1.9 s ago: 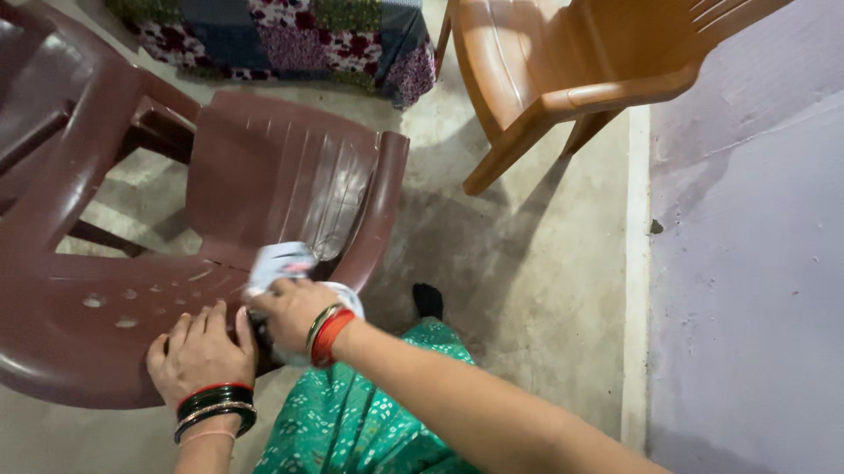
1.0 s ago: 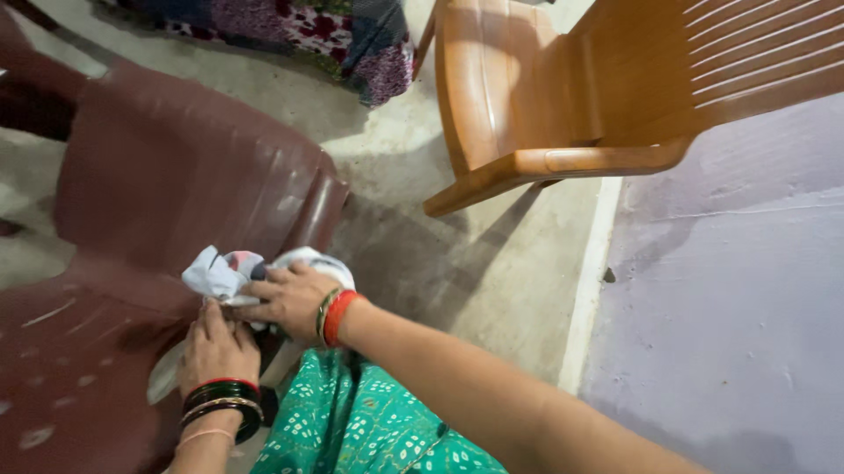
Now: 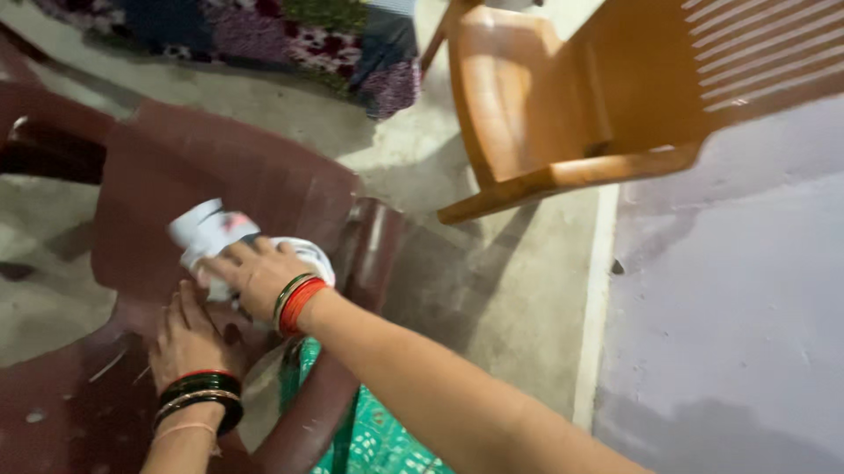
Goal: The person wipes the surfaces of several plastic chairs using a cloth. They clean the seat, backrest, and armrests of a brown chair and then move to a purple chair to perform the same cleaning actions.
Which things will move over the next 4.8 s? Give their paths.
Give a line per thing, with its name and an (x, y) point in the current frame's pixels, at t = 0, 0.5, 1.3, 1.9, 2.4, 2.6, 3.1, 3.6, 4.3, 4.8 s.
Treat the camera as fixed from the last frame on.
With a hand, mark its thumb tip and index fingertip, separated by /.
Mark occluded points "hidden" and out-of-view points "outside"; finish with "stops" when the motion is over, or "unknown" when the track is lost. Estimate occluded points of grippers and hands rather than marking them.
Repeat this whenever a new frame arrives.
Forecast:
grey and pink cloth: (244, 250) (205, 294) (145, 206) (152, 142) (183, 274) (174, 226) (183, 284) (144, 120) (199, 194) (214, 298)
left hand: (228, 319)/(180, 275) (167, 338)/(130, 293) (161, 310)/(110, 281) (200, 210)/(153, 147) (195, 316)/(166, 288) (176, 272)/(157, 246) (183, 304)/(160, 286) (127, 139)/(116, 110) (211, 231)/(180, 197) (200, 308)/(199, 288)
right hand: (237, 296)/(200, 260) (251, 317)/(231, 321) (142, 256)/(117, 230) (181, 167)/(156, 139) (217, 311)/(187, 300) (213, 241)/(181, 240) (203, 299)/(184, 293) (180, 148)/(142, 118) (242, 204)/(202, 195) (237, 320)/(226, 291)

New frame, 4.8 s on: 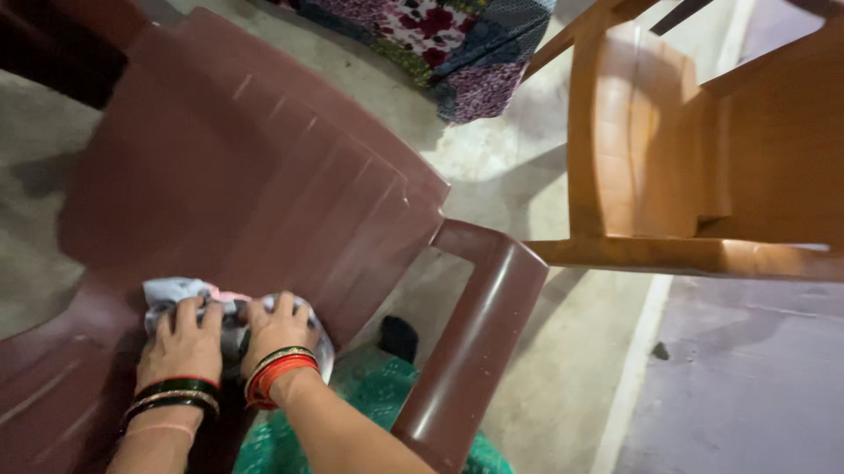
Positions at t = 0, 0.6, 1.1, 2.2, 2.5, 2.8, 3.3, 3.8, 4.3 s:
grey and pink cloth: (232, 320) outside outside outside outside outside outside outside outside
left hand: (213, 331)/(216, 302) outside outside outside outside outside outside outside outside
right hand: (255, 354)/(248, 315) outside/(25, 466) outside outside outside outside outside outside outside

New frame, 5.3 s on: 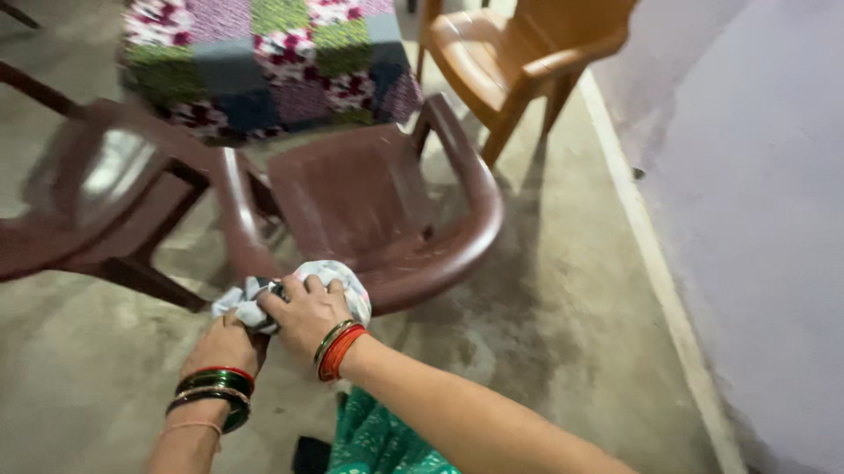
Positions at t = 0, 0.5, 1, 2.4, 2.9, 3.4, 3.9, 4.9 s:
grey and pink cloth: (287, 296) outside outside outside outside outside outside outside
left hand: (263, 331)/(236, 307) outside outside outside outside outside outside outside/(8, 278)
right hand: (283, 323)/(261, 296) (9, 305)/outside outside outside outside outside outside outside

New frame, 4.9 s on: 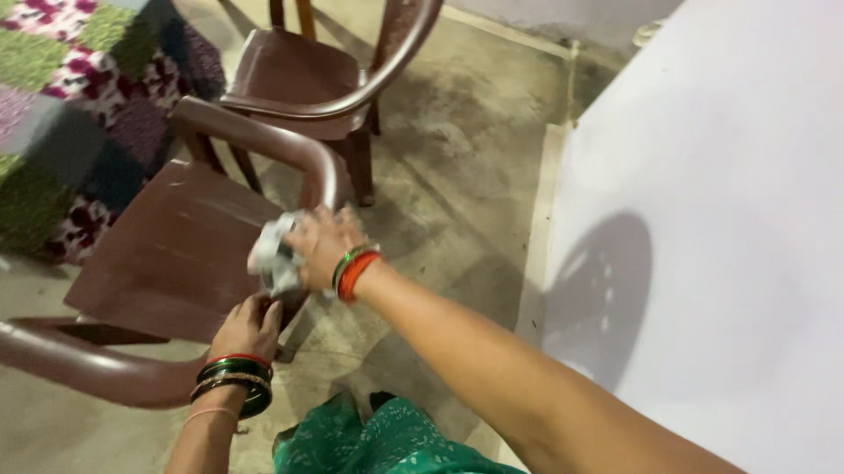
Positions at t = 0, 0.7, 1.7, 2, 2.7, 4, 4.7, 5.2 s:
grey and pink cloth: (293, 253) (304, 171) (300, 216) (288, 253) (303, 219) (267, 170) (254, 265) (156, 366)
left hand: (279, 304)/(263, 295) (295, 300)/(263, 271) (296, 302)/(263, 274) (297, 307)/(267, 282) (293, 314)/(262, 277) (286, 260)/(237, 255) (260, 343)/(182, 321) (166, 452)/(94, 427)
right hand: (302, 273)/(284, 237) (310, 205)/(290, 170) (310, 255)/(299, 220) (298, 282)/(279, 259) (333, 244)/(306, 220) (279, 192)/(271, 179) (257, 324)/(237, 301) (164, 422)/(123, 404)

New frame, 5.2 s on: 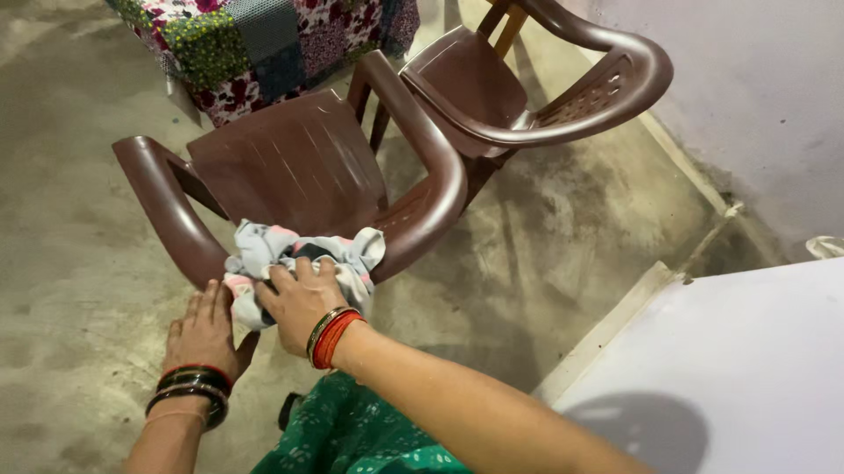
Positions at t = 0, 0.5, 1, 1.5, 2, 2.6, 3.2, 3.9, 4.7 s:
grey and pink cloth: (298, 267) (237, 243) (205, 223) (143, 130) (167, 145) (178, 180) (228, 132) (214, 106) (221, 91)
left hand: (256, 333)/(220, 281) (199, 310)/(188, 260) (174, 287)/(168, 248) (145, 199)/(115, 154) (150, 207)/(140, 161) (165, 211)/(170, 174) (217, 163)/(191, 132) (209, 151)/(177, 123) (201, 133)/(172, 112)
right hand: (284, 316)/(262, 283) (222, 290)/(209, 269) (184, 272)/(179, 251) (136, 180)/(116, 139) (148, 187)/(137, 150) (193, 218)/(189, 184) (238, 186)/(224, 161) (195, 145)/(190, 116) (200, 136)/(200, 104)

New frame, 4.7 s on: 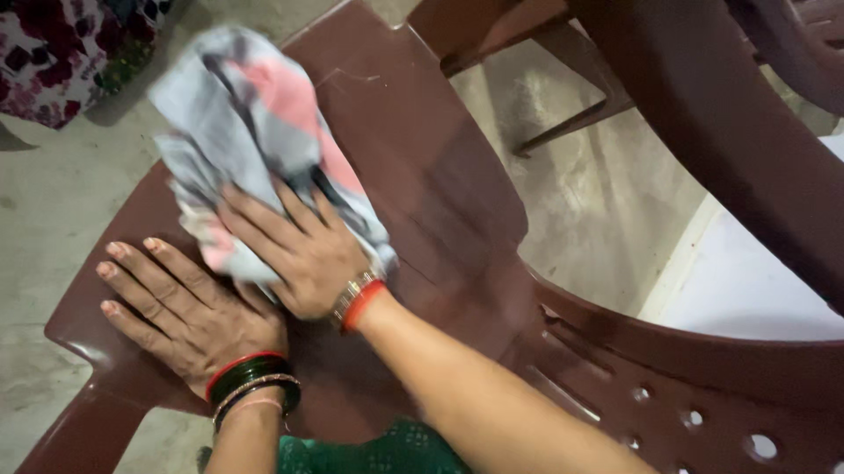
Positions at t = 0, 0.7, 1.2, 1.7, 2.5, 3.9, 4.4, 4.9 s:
grey and pink cloth: (264, 158) (261, 132) (339, 157) (301, 157) (312, 195) (406, 222) (287, 219) (316, 404)
left hand: (240, 269)/(146, 240) (248, 275)/(159, 235) (256, 274)/(190, 219) (272, 279)/(189, 242) (279, 303)/(226, 234) (346, 327)/(312, 268) (266, 348)/(203, 292) (257, 425)/(221, 337)
right hand: (241, 279)/(224, 205) (217, 207)/(197, 125) (278, 216)/(280, 143) (220, 189)/(233, 160) (310, 307)/(282, 244) (333, 297)/(371, 228) (271, 330)/(243, 273) (290, 399)/(285, 372)

